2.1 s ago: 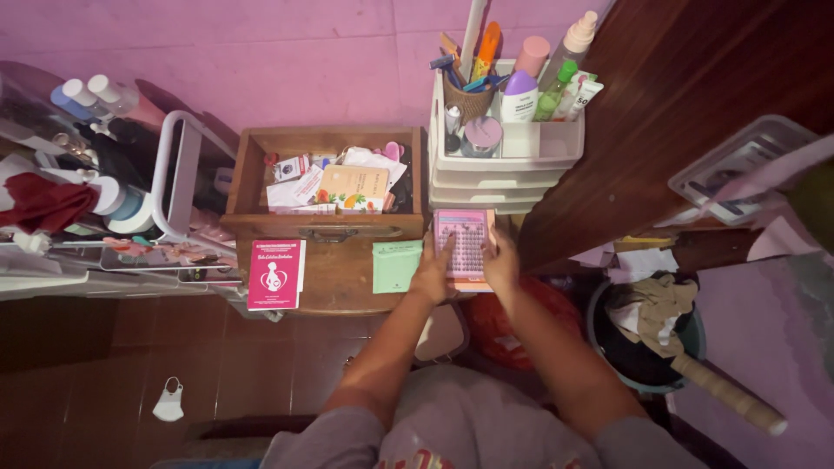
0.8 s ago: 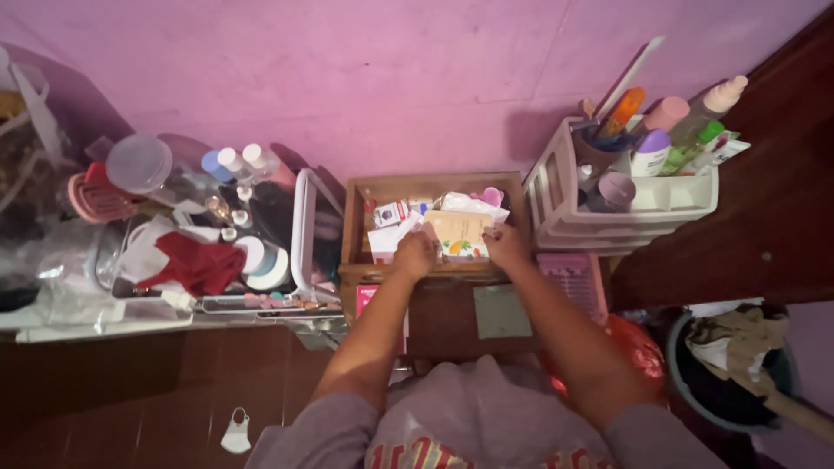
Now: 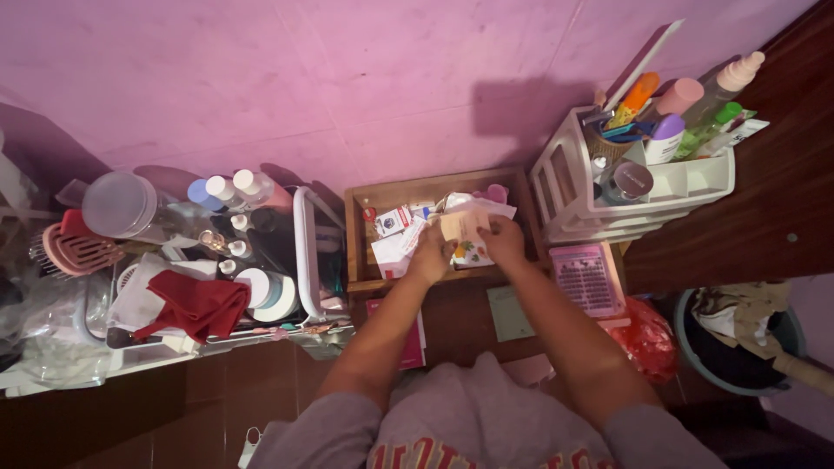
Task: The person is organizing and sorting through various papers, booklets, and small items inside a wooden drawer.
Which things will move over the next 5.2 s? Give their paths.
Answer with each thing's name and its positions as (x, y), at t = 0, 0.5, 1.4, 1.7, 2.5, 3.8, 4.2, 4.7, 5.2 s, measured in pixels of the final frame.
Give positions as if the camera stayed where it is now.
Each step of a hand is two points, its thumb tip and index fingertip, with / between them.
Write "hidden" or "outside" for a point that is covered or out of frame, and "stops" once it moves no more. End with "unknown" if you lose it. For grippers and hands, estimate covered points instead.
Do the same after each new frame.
beige papaya sheet mask packet: (465, 237) (469, 210) (475, 289) (457, 311) (436, 335) (437, 329) (438, 329) (439, 317) (439, 317)
green avocado sheet mask packet: hidden (459, 255) (459, 255) (459, 255) (459, 255) (459, 255) (459, 255) (459, 255) (453, 236)
left hand: (456, 241)/(439, 218) (467, 226)/(463, 217) (470, 310)/(457, 298) (445, 338)/(437, 329) (414, 354)/(405, 344) (435, 373)/(425, 340) (437, 362)/(425, 334) (429, 330)/(417, 305) (424, 262)/(418, 252)
right hand: (473, 229)/(485, 219) (488, 204)/(482, 194) (491, 317)/(494, 297) (476, 327)/(477, 316) (458, 354)/(458, 336) (448, 370)/(440, 338) (451, 355)/(442, 332) (458, 311)/(456, 300) (479, 246)/(485, 247)

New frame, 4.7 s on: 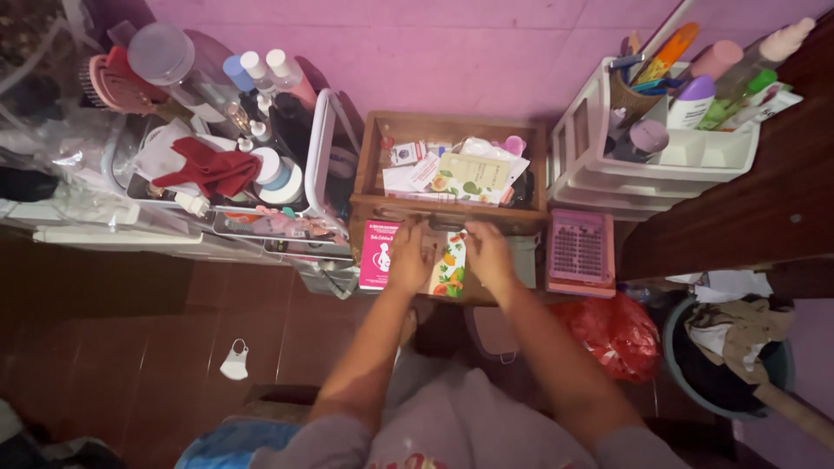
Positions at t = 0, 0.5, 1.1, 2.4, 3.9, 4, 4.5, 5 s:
green avocado sheet mask packet: (469, 179) (475, 162) (498, 159) (471, 156) (444, 192) (439, 196) (432, 225) (421, 239)
left hand: (433, 249)/(427, 222) (442, 185)/(438, 175) (483, 167)/(491, 148) (486, 136)/(484, 126) (449, 191)/(439, 182) (440, 195)/(428, 185) (420, 234)/(409, 217) (412, 249)/(393, 221)
right hand: (465, 236)/(465, 225) (499, 178)/(504, 181) (512, 160)/(526, 147) (514, 149)/(526, 145) (453, 204)/(460, 187) (447, 209)/(453, 192) (445, 214)/(451, 213) (437, 254)/(444, 228)

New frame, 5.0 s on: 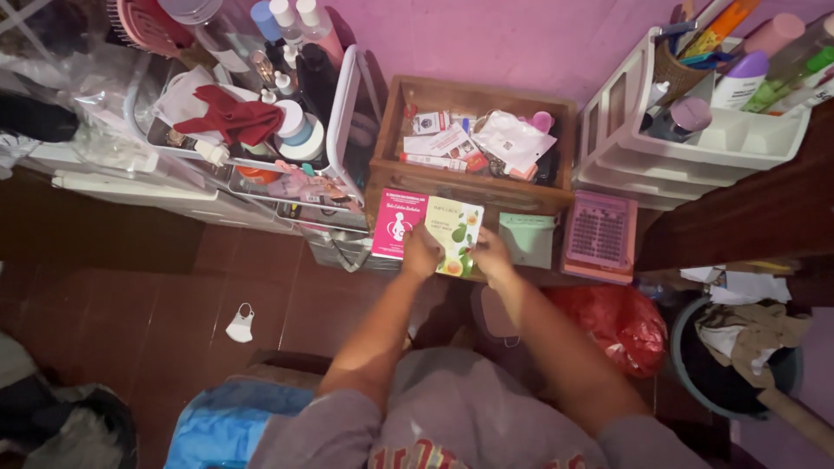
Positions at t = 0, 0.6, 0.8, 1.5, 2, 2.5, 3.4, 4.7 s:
red and white folded leaflet: (438, 143) (438, 143) (438, 143) (438, 143) (438, 143) (458, 148) (468, 139) (483, 141)
left hand: (442, 246)/(425, 216) (446, 258)/(426, 223) (445, 260)/(425, 226) (447, 237)/(435, 213) (443, 199)/(436, 179) (446, 164)/(448, 152) (460, 140)/(455, 106) (498, 192)/(461, 116)
right hand: (466, 253)/(475, 226) (460, 252)/(476, 230) (458, 253)/(477, 230) (487, 230)/(496, 216) (517, 186)/(521, 183) (508, 165)/(513, 157) (499, 143)/(498, 143) (497, 158)/(499, 151)

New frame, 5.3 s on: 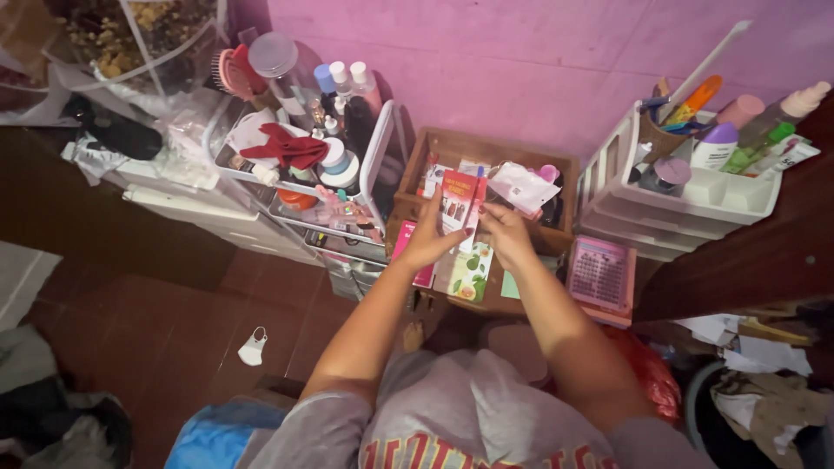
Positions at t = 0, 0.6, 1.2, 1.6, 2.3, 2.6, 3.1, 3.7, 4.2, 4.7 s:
red and white folded leaflet: (460, 208) (423, 203) (410, 233) (419, 265) (423, 250) (425, 249) (438, 242) stops
pale pinkish-white flat pouch: (523, 188) (523, 188) (523, 188) (523, 188) (523, 188) (523, 188) (523, 188) (523, 188) (523, 188) (543, 189)
left hand: (470, 240)/(440, 187) (393, 204)/(408, 198) (409, 231)/(408, 214) (408, 259)/(411, 251) (406, 254)/(415, 248) (408, 258)/(413, 250) (422, 220)/(426, 213) (472, 194)/(473, 197) (508, 204)/(509, 196) (533, 226)/(541, 205)
right hand: (479, 209)/(477, 201) (448, 214)/(468, 186) (433, 222)/(441, 210) (431, 265)/(454, 251) (435, 268)/(440, 252) (432, 263)/(438, 250) (466, 234)/(469, 223) (541, 206)/(542, 205) (581, 194)/(584, 193) (577, 206)/(578, 196)

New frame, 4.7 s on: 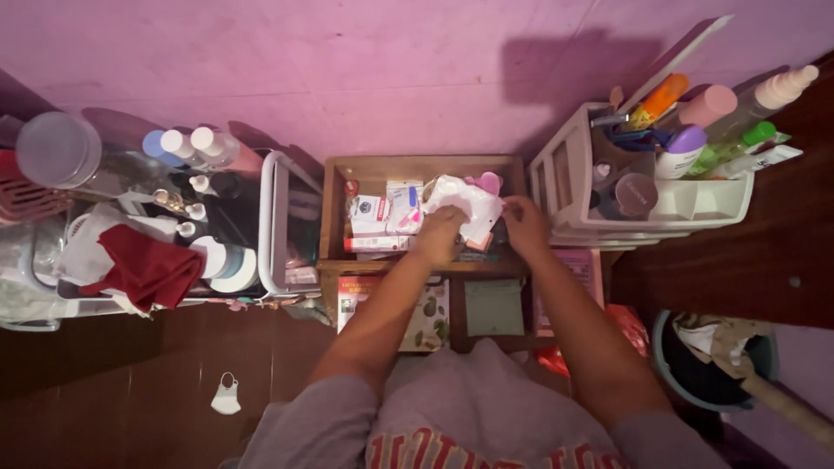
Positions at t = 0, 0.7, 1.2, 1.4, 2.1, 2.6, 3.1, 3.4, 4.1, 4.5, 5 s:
pale pinkish-white flat pouch: (465, 203) (435, 193) (398, 189) (401, 192) (369, 193) (372, 195) (344, 200) (381, 215) stops
white packet with blue and pink tools: (405, 205) (405, 205) (405, 205) (405, 205) (400, 205) (426, 183) (381, 205) (369, 242) (450, 277) (473, 290) (460, 308)
left hand: (463, 246)/(467, 220) (423, 210)/(437, 197) (393, 207)/(400, 193) (394, 210)/(405, 193) (367, 212)/(356, 211) (378, 208)/(373, 208) (380, 216)/(376, 208) (365, 254)/(363, 247) (439, 289)/(437, 272) (461, 305)/(452, 275) (466, 340)/(465, 308)
right hand: (505, 211)/(504, 199) (496, 216)/(496, 205) (464, 224)/(459, 212) (448, 229)/(442, 219) (401, 219)/(408, 208) (447, 195)/(450, 194) (410, 220)/(410, 211) (398, 247)/(398, 235) (458, 288)/(466, 275) (482, 299)/(487, 291) (474, 314)/(484, 296)

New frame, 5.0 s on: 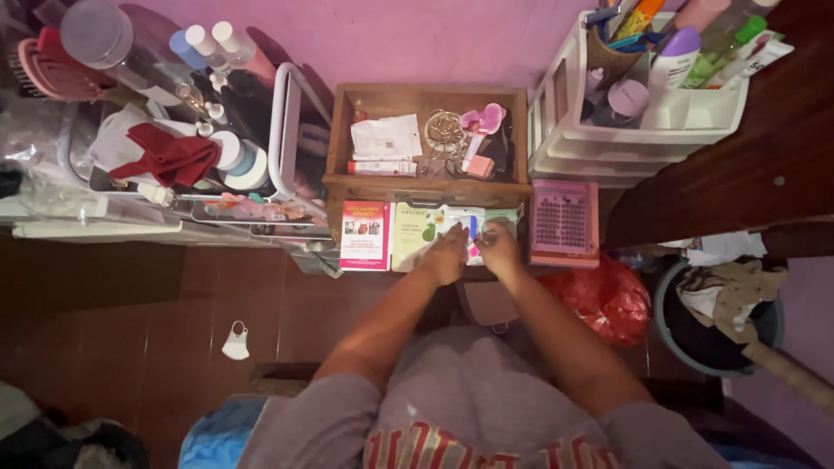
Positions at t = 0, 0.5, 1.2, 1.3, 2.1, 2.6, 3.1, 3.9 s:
pale pinkish-white flat pouch: (386, 138) (386, 138) (386, 138) (386, 138) (395, 94) (411, 75) (416, 78) (409, 81)
small white printed card packet: hidden hidden hidden hidden hidden (393, 117) (397, 117) (397, 135)
left hand: (466, 259)/(467, 230) (475, 262)/(473, 227) (416, 184)/(417, 172) (403, 170)/(400, 162) (373, 107)/(375, 91) (389, 134)/(391, 112) (390, 126)/(405, 114) (380, 122)/(377, 120)
right hand: (476, 239)/(487, 224) (481, 239)/(486, 225) (461, 171)/(459, 163) (453, 161)/(451, 152) (417, 125)/(414, 116) (411, 119)/(404, 108) (409, 122)/(409, 116) (403, 136)/(402, 120)

